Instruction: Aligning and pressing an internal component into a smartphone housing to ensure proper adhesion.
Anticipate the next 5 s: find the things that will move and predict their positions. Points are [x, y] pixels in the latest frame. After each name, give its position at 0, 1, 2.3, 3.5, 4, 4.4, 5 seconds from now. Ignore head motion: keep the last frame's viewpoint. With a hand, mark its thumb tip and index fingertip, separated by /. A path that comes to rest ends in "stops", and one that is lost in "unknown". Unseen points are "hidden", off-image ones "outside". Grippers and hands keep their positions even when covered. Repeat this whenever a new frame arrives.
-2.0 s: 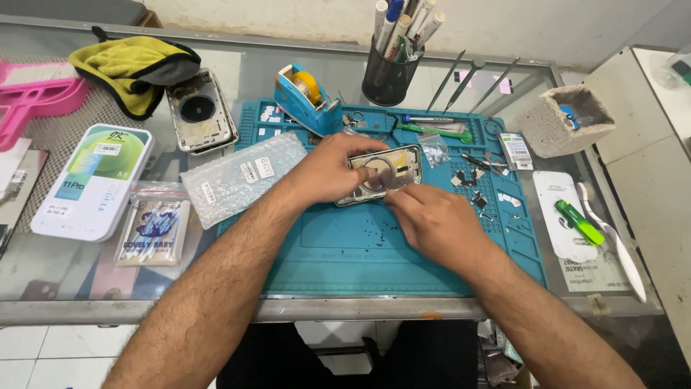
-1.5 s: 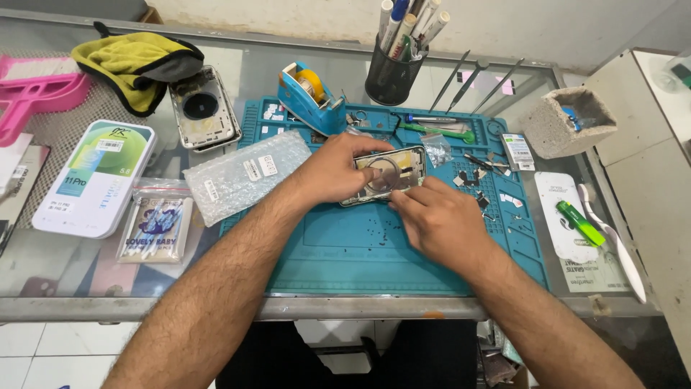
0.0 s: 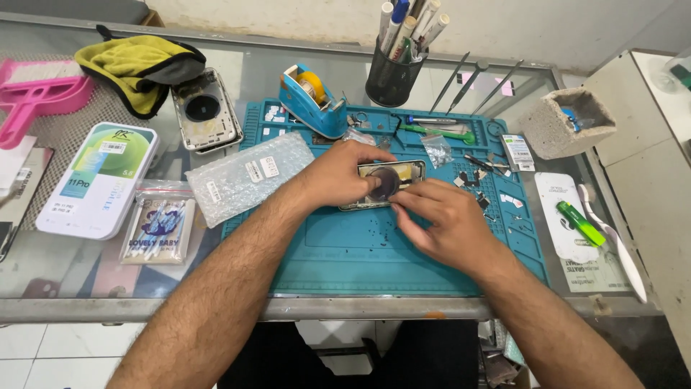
left hand: [378, 178]/[397, 156] [372, 179]/[388, 156] [371, 179]/[381, 155] [370, 179]/[383, 156] [372, 180]/[388, 154] stops
right hand: [395, 205]/[388, 202] [419, 195]/[406, 185] [415, 213]/[396, 210] [411, 209]/[392, 208] [400, 215]/[380, 211] [394, 215]/[375, 210] [391, 217]/[372, 211]

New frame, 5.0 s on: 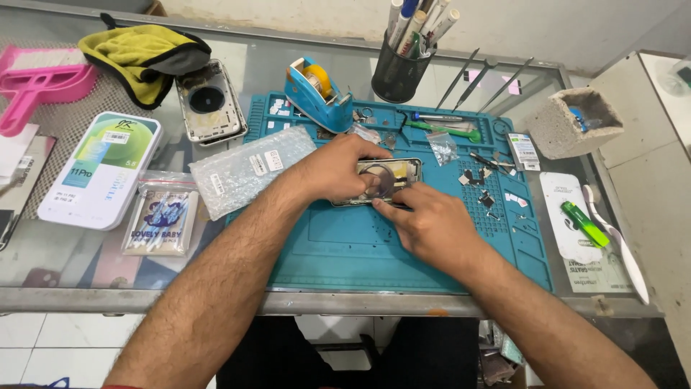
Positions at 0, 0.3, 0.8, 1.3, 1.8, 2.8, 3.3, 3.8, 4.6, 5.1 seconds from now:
right hand: [395, 213]/[376, 207] [401, 205]/[381, 206] [394, 208]/[377, 207] [391, 209]/[374, 211] [394, 208]/[376, 210] [390, 207]/[375, 207] [389, 207]/[370, 207] [397, 187]/[381, 177] [475, 172]/[468, 164] [524, 199]/[525, 176]

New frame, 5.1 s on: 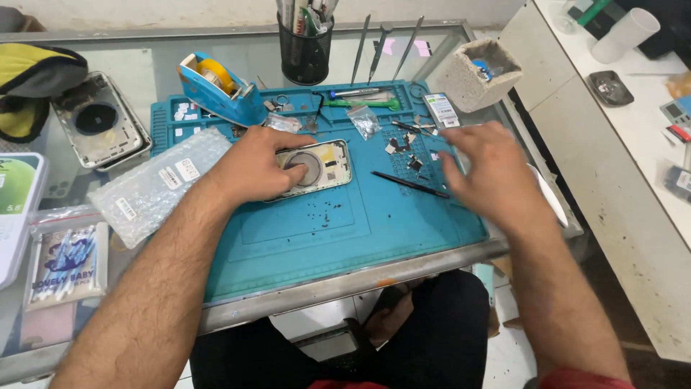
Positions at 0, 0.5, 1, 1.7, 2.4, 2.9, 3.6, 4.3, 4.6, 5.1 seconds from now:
green plastic tweezers: [362, 104] [362, 104] [362, 104] [355, 88] [352, 90] [362, 89] stops
thin metal blade tool: hidden hidden hidden [360, 105] [347, 135] [336, 160] [349, 176] [351, 177] [346, 178] [338, 179]
right hand: [444, 157]/[440, 134] [429, 115]/[437, 100] [384, 106]/[379, 97] [379, 109]/[370, 100] [340, 94]/[334, 89] [362, 176]/[347, 170] [360, 178]/[350, 175] [363, 177]/[352, 173] [361, 180]/[349, 176] [353, 181]/[342, 175]

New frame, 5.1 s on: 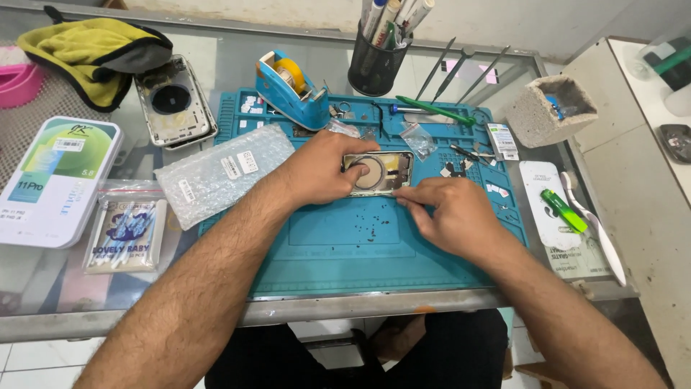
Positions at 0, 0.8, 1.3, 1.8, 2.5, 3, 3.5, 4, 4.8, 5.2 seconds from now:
thin metal blade tool: [392, 194] [391, 195] [386, 195] [369, 195] [371, 195] [384, 184] [376, 194] [364, 194] [363, 194] [358, 195]
right hand: [407, 199]/[396, 191] [410, 201]/[398, 191] [403, 199]/[394, 190] [383, 204]/[373, 196] [393, 207]/[383, 197] [403, 193]/[392, 184] [395, 198]/[385, 193] [384, 201]/[370, 196] stops

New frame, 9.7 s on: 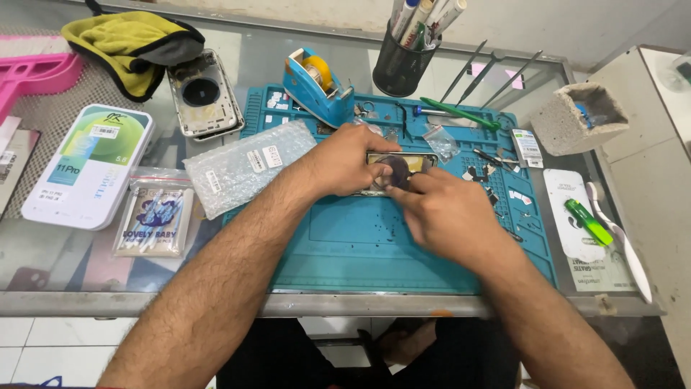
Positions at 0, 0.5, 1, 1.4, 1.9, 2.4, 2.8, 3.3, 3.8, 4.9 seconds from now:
right hand: [408, 201]/[393, 195] [398, 200]/[388, 189] [407, 200]/[394, 195] [403, 199]/[389, 198] [391, 202]/[379, 200] [387, 202]/[376, 197] [386, 201]/[375, 195] [389, 202]/[377, 196] [382, 199]/[371, 197] [382, 193]/[371, 184]

